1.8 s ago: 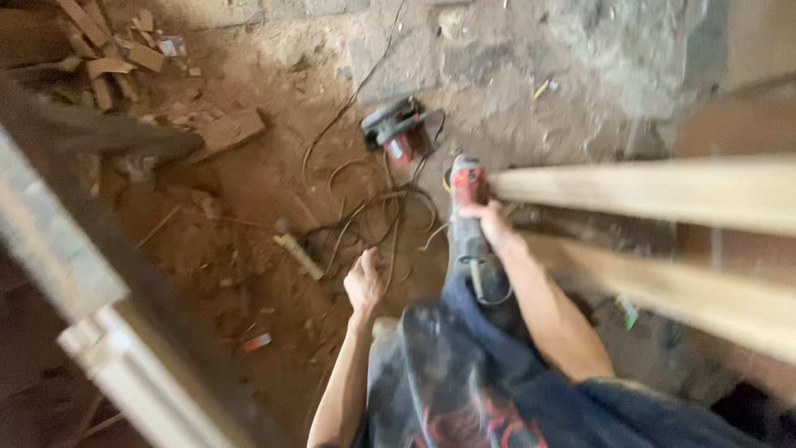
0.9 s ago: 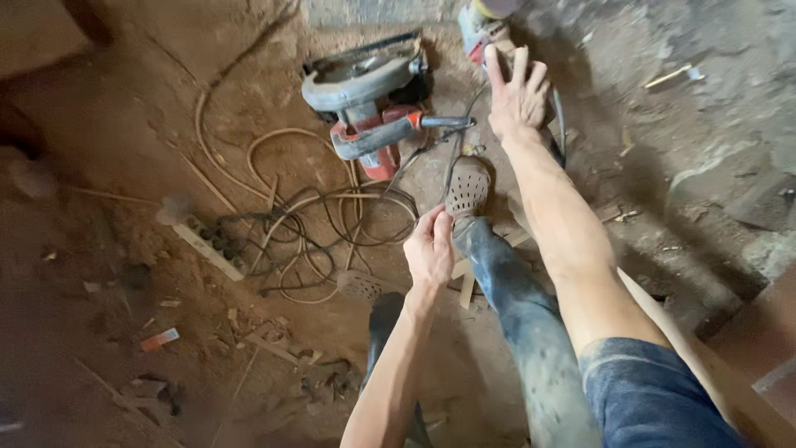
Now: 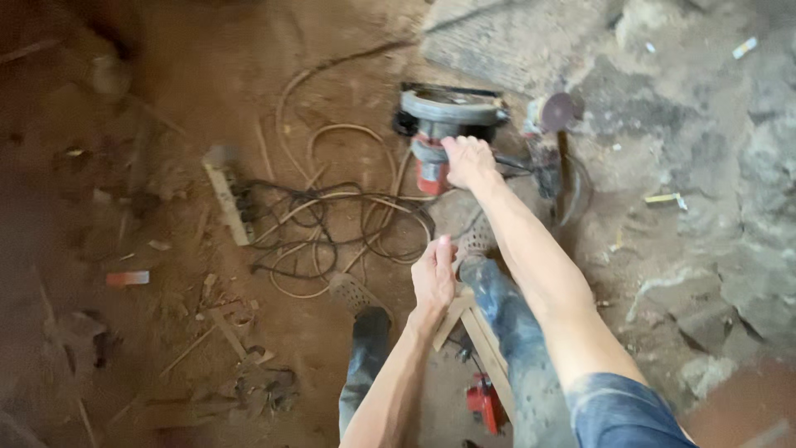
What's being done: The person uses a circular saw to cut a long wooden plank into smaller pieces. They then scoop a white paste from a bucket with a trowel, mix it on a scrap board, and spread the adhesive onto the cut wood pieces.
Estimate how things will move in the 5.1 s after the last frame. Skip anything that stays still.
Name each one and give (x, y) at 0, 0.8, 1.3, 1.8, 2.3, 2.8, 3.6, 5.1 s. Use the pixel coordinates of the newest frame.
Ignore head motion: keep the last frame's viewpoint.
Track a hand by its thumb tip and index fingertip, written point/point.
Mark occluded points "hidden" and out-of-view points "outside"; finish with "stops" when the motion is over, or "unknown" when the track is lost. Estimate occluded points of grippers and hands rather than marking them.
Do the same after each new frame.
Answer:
red and grey circular saw: (445, 132) outside outside outside outside outside outside outside
left hand: (445, 239)/(452, 246) outside outside outside outside outside outside outside
right hand: (455, 168)/(448, 145) outside outside outside outside outside outside outside

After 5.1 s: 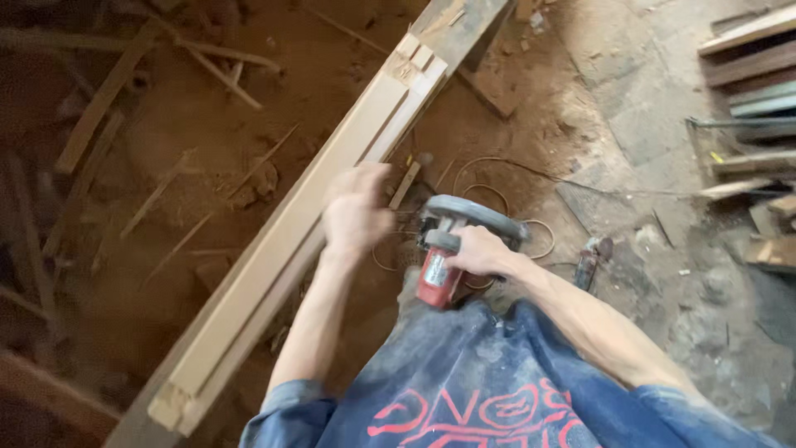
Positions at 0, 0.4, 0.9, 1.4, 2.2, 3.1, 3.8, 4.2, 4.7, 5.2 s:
red and grey circular saw: (458, 243) (495, 194) (573, 113) outside outside outside outside outside outside outside
pale grooved wooden plank: (301, 230) (314, 200) (410, 95) outside outside outside outside outside outside outside
left hand: (380, 210)/(382, 169) (340, 204)/(322, 154) (439, 116)/(430, 47) outside outside outside outside outside outside outside
right hand: (445, 266)/(451, 248) (479, 206)/(485, 184) (566, 119)/(576, 98) outside outside outside outside outside outside outside

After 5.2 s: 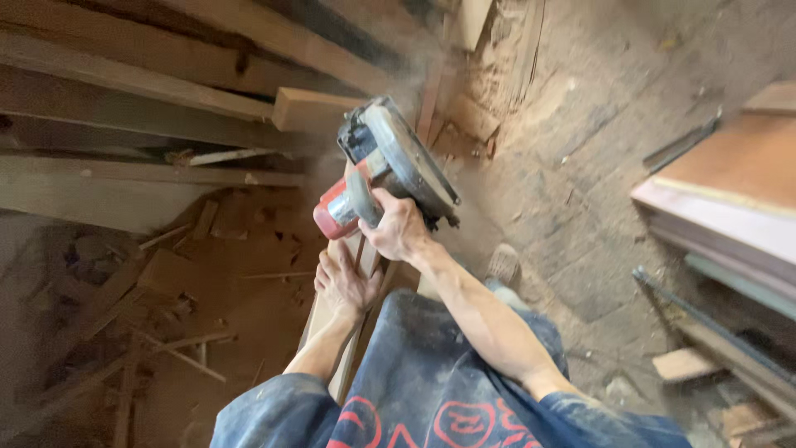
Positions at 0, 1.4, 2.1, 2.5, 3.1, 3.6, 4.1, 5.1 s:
red and grey circular saw: (379, 168) (358, 156) (450, 222) (499, 218) (500, 245) (451, 223) (424, 189) (414, 170)
pale grooved wooden plank: (346, 280) (343, 280) (337, 307) (343, 307) (334, 284) (349, 271) (348, 273) (353, 277)
left hand: (380, 271)/(337, 241) (381, 273)/(339, 240) (380, 297)/(339, 244) (363, 308)/(348, 248) (338, 246)/(310, 237) (380, 271)/(332, 236) (384, 248)/(352, 223) (386, 250)/(348, 222)
right hand: (361, 221)/(367, 196) (344, 194)/(346, 169) (432, 255)/(434, 227) (477, 239)/(482, 222) (478, 263)/(483, 248) (423, 268)/(433, 233) (382, 248)/(392, 225) (378, 228)/(385, 203)

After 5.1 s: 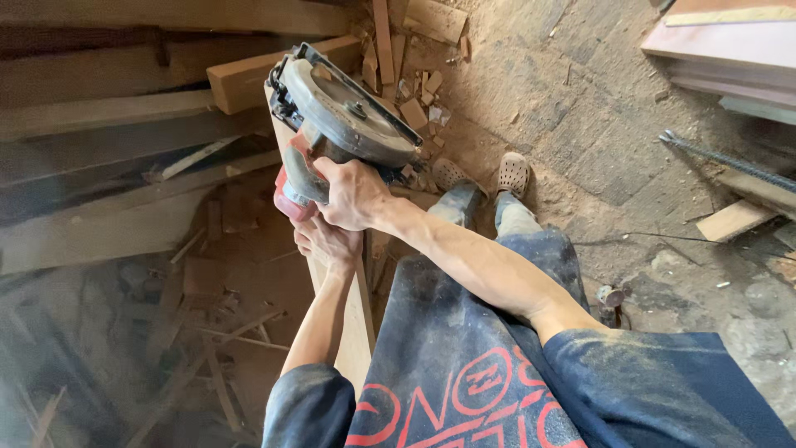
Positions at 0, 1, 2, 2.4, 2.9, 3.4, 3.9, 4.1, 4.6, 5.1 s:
red and grey circular saw: (336, 124) (314, 116) (278, 114) (265, 106) (346, 183) (428, 283) (453, 361) (482, 364) (640, 331) (605, 264)
pale grooved wooden plank: (331, 249) (333, 249) (332, 248) (330, 245) (337, 279) (352, 288) (371, 372) (396, 367) (380, 321) (355, 325)
left hand: (356, 212)/(306, 197) (359, 217)/(303, 196) (364, 217)/(305, 200) (358, 215)/(304, 196) (349, 195)/(290, 197) (388, 372)/(360, 368) (385, 397)/(355, 381) (395, 381)/(370, 372) (451, 291)/(411, 288) (403, 262)/(367, 217)
right hand: (319, 201)/(318, 171) (294, 180)/(294, 157) (278, 174)/(272, 147) (267, 160)/(257, 125) (361, 217)/(354, 193) (436, 295)/(419, 275) (464, 373)/(451, 356) (496, 381)/(482, 362) (634, 350)/(631, 333) (594, 295)/(592, 269)

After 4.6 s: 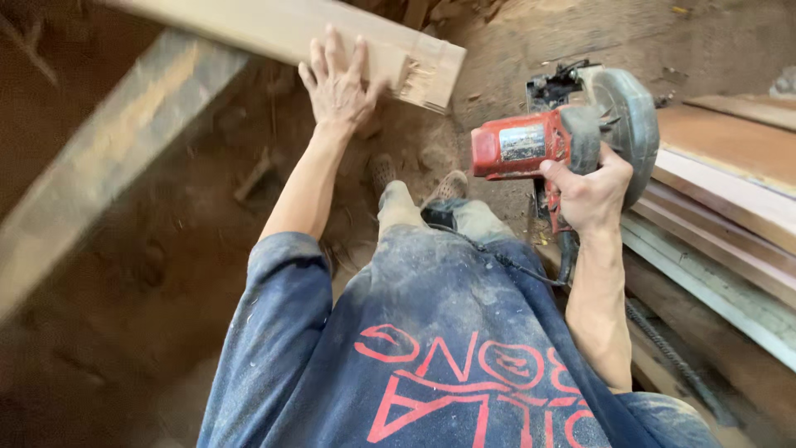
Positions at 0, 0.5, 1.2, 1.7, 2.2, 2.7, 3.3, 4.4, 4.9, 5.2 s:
red and grey circular saw: (572, 137) (588, 75) outside outside outside outside outside outside outside outside
pale grooved wooden plank: (292, 27) outside outside outside outside outside outside outside outside outside
left hand: (384, 80)/(359, 32) (365, 17)/outside outside outside outside outside outside outside outside outside
right hand: (546, 160)/(558, 143) (559, 94)/(568, 82) outside outside outside outside outside outside outside outside

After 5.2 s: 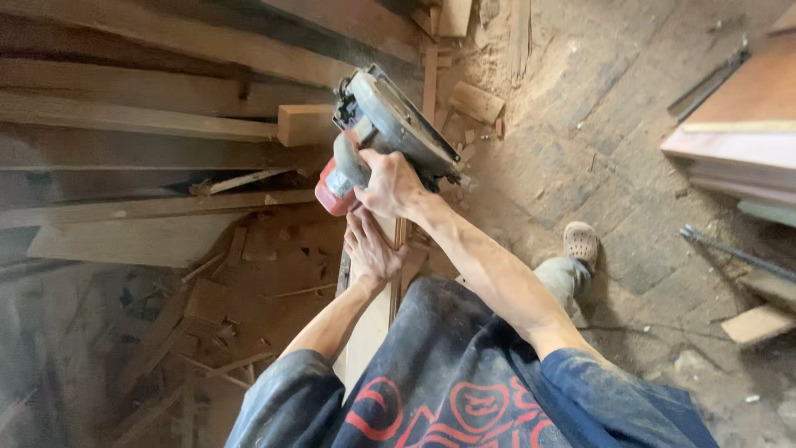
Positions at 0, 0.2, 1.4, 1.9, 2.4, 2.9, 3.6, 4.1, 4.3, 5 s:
red and grey circular saw: (383, 137) (383, 138) (490, 214) (510, 237) (503, 229) (460, 205) (442, 188) (436, 178) (433, 174) (419, 160)
pale grooved wooden plank: (373, 276) (372, 270) (373, 326) (340, 335) (360, 309) (368, 268) (355, 279) (364, 286) (364, 286) (368, 277)
left hand: (405, 247)/(358, 207) (406, 248)/(359, 208) (390, 286)/(377, 251) (373, 296)/(326, 271) (395, 304)/(344, 267) (405, 261)/(357, 228) (385, 266)/(357, 240) (393, 263)/(356, 231) (400, 264)/(360, 230) (401, 265)/(360, 225)
right hand: (358, 187)/(361, 164) (360, 185)/(363, 161) (483, 242)/(486, 223) (507, 258)/(511, 246) (488, 264)/(489, 232) (427, 257)/(431, 227) (398, 249)/(411, 221) (397, 233)/(406, 218) (395, 227)/(405, 213) (382, 207)/(393, 193)

